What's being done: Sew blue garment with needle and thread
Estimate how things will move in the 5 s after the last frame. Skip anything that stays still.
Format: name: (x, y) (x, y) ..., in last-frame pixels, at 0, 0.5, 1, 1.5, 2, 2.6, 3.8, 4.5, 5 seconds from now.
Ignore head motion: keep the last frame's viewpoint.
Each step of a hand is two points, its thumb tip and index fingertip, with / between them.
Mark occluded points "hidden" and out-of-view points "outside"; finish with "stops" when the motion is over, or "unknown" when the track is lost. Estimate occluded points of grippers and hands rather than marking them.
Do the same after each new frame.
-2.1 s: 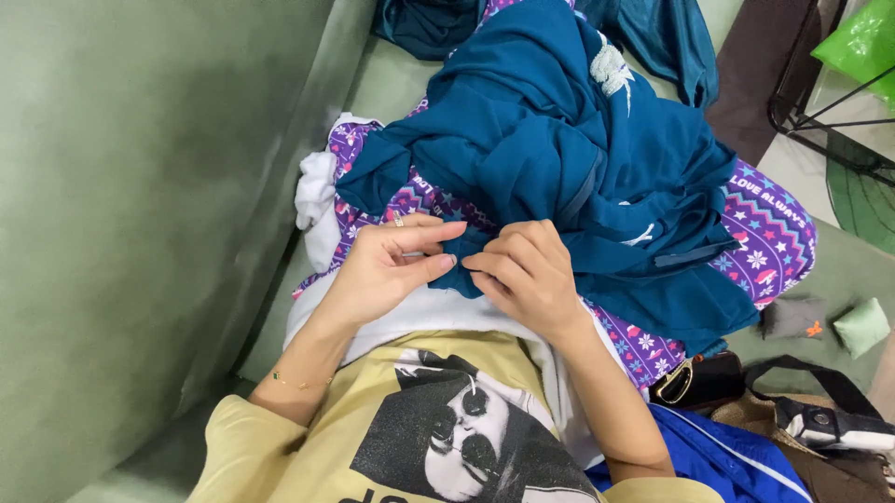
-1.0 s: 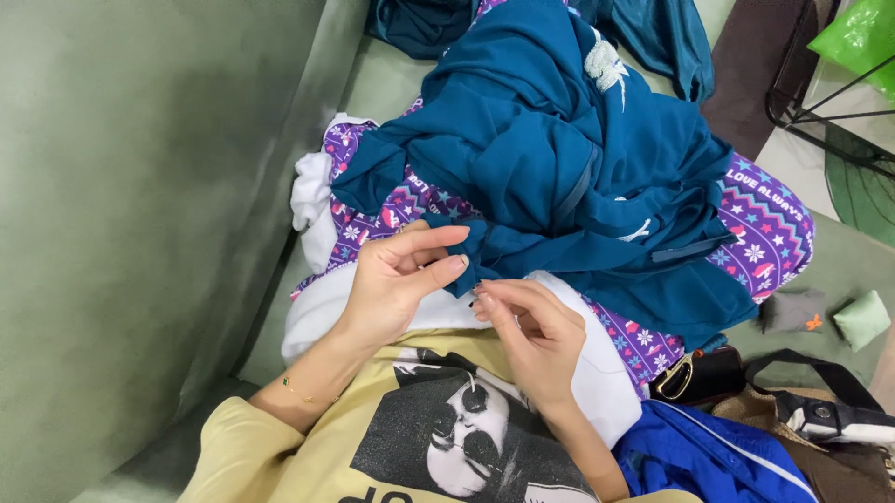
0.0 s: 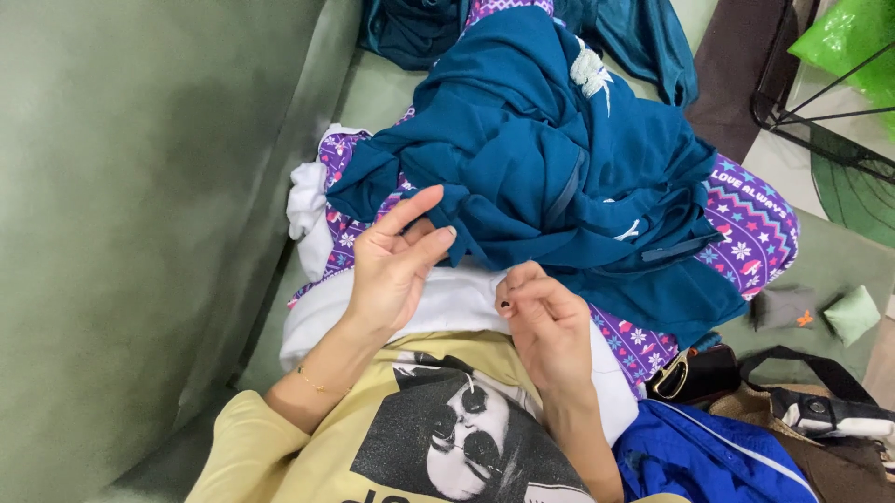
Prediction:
teal blue garment with white embroidery: (534, 165) (536, 161) (577, 148) (581, 180) (568, 169) (568, 164) (548, 183) (555, 195) (554, 193)
left hand: (446, 239)/(434, 195) (480, 247)/(485, 192) (524, 227)/(534, 213) (506, 214)/(539, 198) (482, 192)/(509, 175) (540, 239)/(567, 227) (498, 152)/(538, 152) (534, 234)/(523, 246) (515, 276)/(522, 272)
right hand: (515, 290)/(510, 300) (479, 283)/(505, 266) (539, 254)/(540, 258) (537, 268)/(548, 277) (580, 263)/(581, 239) (569, 247)/(574, 218) (545, 216)/(541, 206) (601, 246)/(583, 259) (590, 281)/(572, 283)

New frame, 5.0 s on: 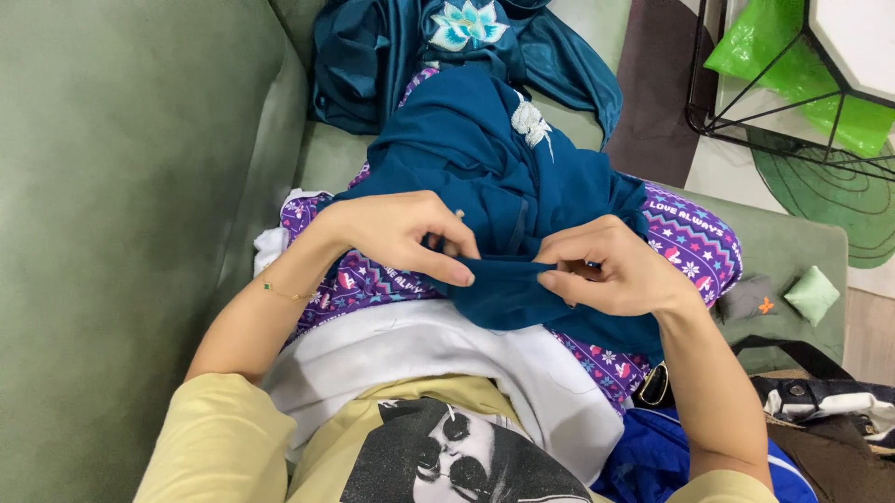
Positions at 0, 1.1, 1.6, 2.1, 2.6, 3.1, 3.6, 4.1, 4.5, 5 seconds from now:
sewing needle with thread: hidden hidden hidden hidden hidden hidden hidden (509, 317) (524, 317) (499, 297)
left hand: (469, 279)/(477, 277) (481, 293)/(468, 285) (434, 300)/(404, 300) (460, 294)/(485, 274) (399, 243)/(405, 248) (396, 263)/(402, 260) (406, 290)/(403, 256) (445, 270)/(430, 222) (462, 270)/(457, 225) (435, 260)/(426, 228)
right hand: (538, 274)/(523, 278) (508, 268)/(490, 274) (524, 252)/(504, 257) (505, 251)/(486, 262) (542, 252)/(540, 243) (486, 322)/(491, 297) (506, 328)/(492, 327) (544, 318)/(543, 321) (523, 330)/(519, 337) (505, 300)/(504, 305)

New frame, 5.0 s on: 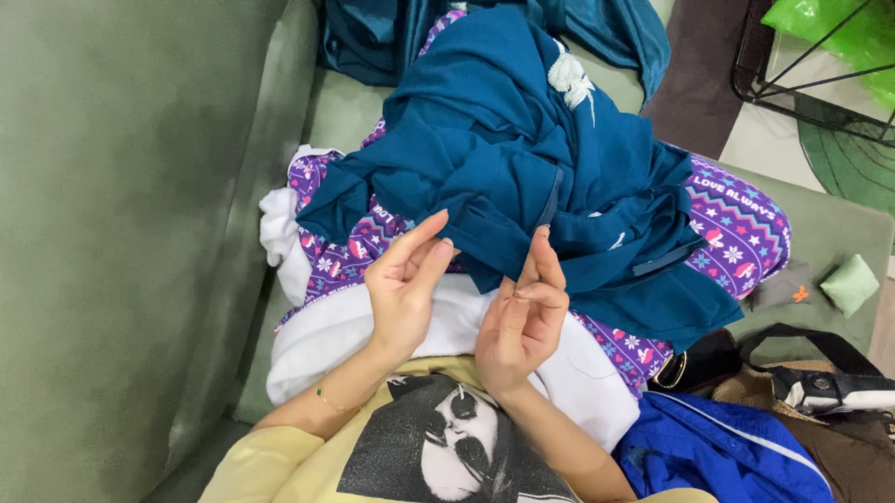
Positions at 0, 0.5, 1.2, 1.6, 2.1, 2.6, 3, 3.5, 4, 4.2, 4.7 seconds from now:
sewing needle with thread: (515, 293) (500, 284) (482, 271) (475, 277) (476, 281) (477, 289) (475, 293) stops
left hand: (446, 247)/(438, 212) (449, 238)/(419, 195) (466, 267)/(425, 198) (464, 279)/(430, 207) (464, 283)/(431, 208) (466, 290)/(436, 214) (465, 293)/(433, 221) (469, 299)/(440, 222) (468, 304)/(440, 230) stops
right hand: (521, 297)/(520, 302) (507, 284)/(506, 290) (487, 269)/(488, 270) (484, 290)/(482, 279) (489, 293)/(485, 283) (489, 297)/(488, 292) (480, 306)/(485, 294) (481, 301)/(487, 298) (483, 302)/(490, 299) (479, 304)/(490, 303) (486, 304)/(490, 298)

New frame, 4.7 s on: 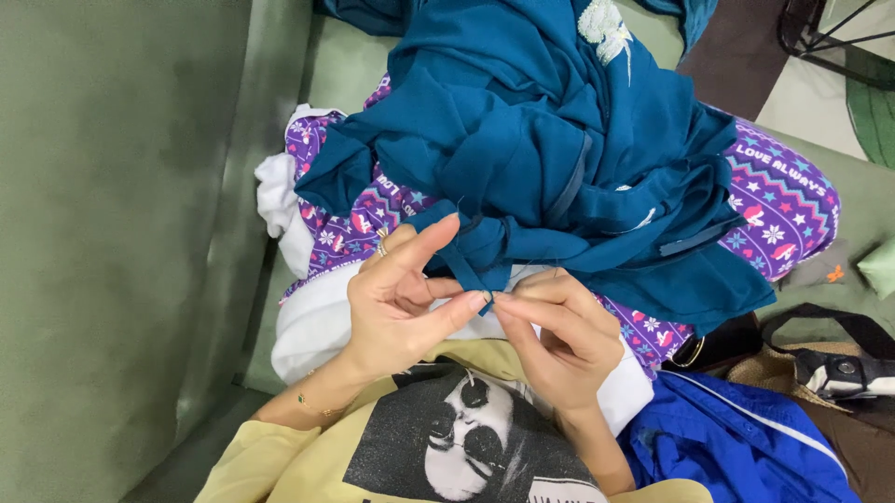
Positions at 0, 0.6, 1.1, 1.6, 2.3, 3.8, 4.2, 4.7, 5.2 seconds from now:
left hand: (479, 299)/(449, 222) (468, 280)/(445, 235) (474, 289)/(449, 235) (475, 300)/(459, 239) (464, 293)/(446, 252) (463, 289)/(451, 261) (458, 296)/(448, 259) (459, 302)/(452, 251) (455, 300)/(445, 246)

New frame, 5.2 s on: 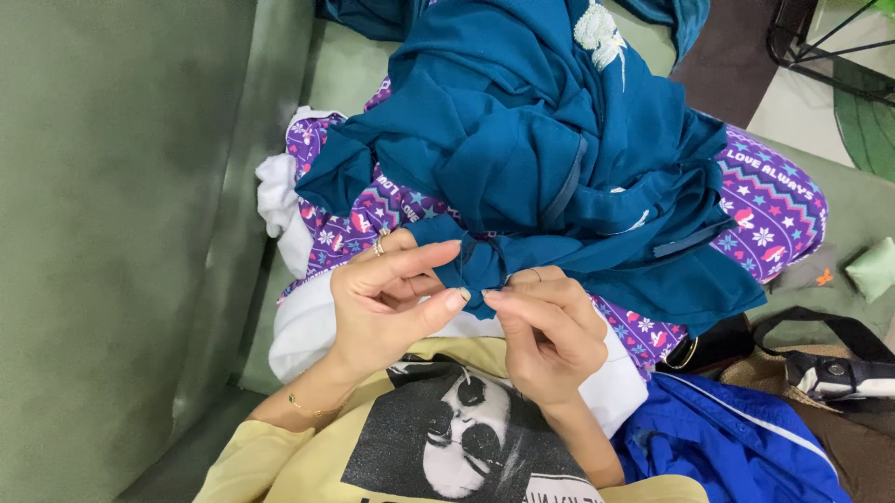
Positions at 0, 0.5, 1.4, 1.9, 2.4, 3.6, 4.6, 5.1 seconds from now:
teal blue garment with white embroidery: (537, 142) (537, 144) (534, 153) (535, 158) (527, 157) (527, 161) (520, 155) (515, 157)
sewing needle with thread: (481, 291) (478, 297) (487, 284) (537, 260) (619, 203) hidden hidden (486, 272)
left hand: (455, 301)/(445, 248) (460, 304)/(455, 250) (492, 297)/(494, 250) (492, 300)/(496, 255) (472, 303)/(507, 277) (449, 329)/(492, 274) (433, 201)/(455, 211) (455, 239)/(469, 248)
right hand: (498, 290)/(491, 301) (495, 289)/(488, 302) (494, 269)/(496, 283) (554, 236)/(559, 253) (649, 197)/(639, 209) unknown

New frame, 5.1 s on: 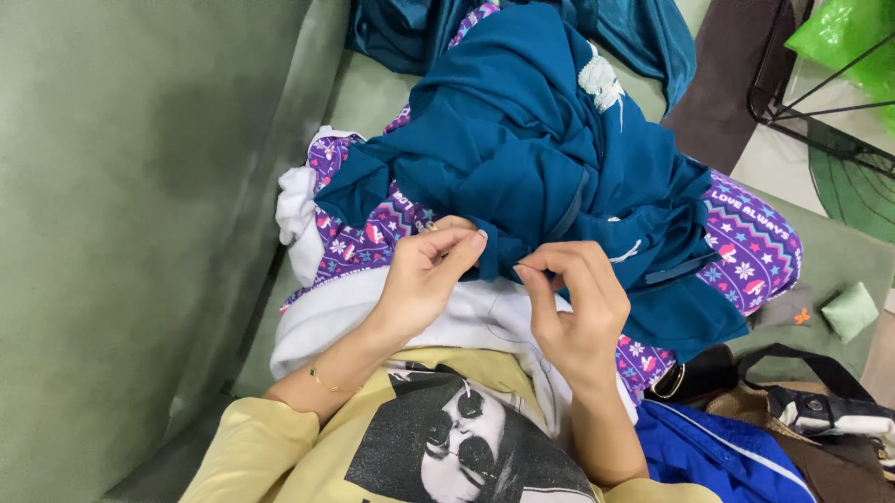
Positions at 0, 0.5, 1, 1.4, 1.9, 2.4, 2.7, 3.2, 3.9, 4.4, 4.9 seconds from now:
sewing needle with thread: (513, 267) (519, 269) (521, 269) (525, 276) (497, 310) (520, 294) (520, 286) (527, 292) (533, 324) (510, 285) (519, 306)
left hand: (480, 240)/(492, 249) (491, 260)/(500, 261) (505, 277)/(496, 230) (506, 279)/(487, 229) (497, 280)/(511, 252) (507, 300)/(515, 266) (506, 298)/(513, 266) (504, 312)/(506, 262) (495, 292)/(495, 246) (501, 295)/(504, 259) (495, 289)/(495, 249)
right hand: (516, 260)/(515, 267) (529, 273)/(529, 269) (534, 268)/(528, 275) (527, 284)/(535, 279) (508, 316)/(507, 313) (525, 302)/(533, 291) (528, 291)/(529, 292) (539, 292)/(534, 293) (540, 321)/(540, 326) (518, 278)/(524, 280) (533, 297)/(528, 305)

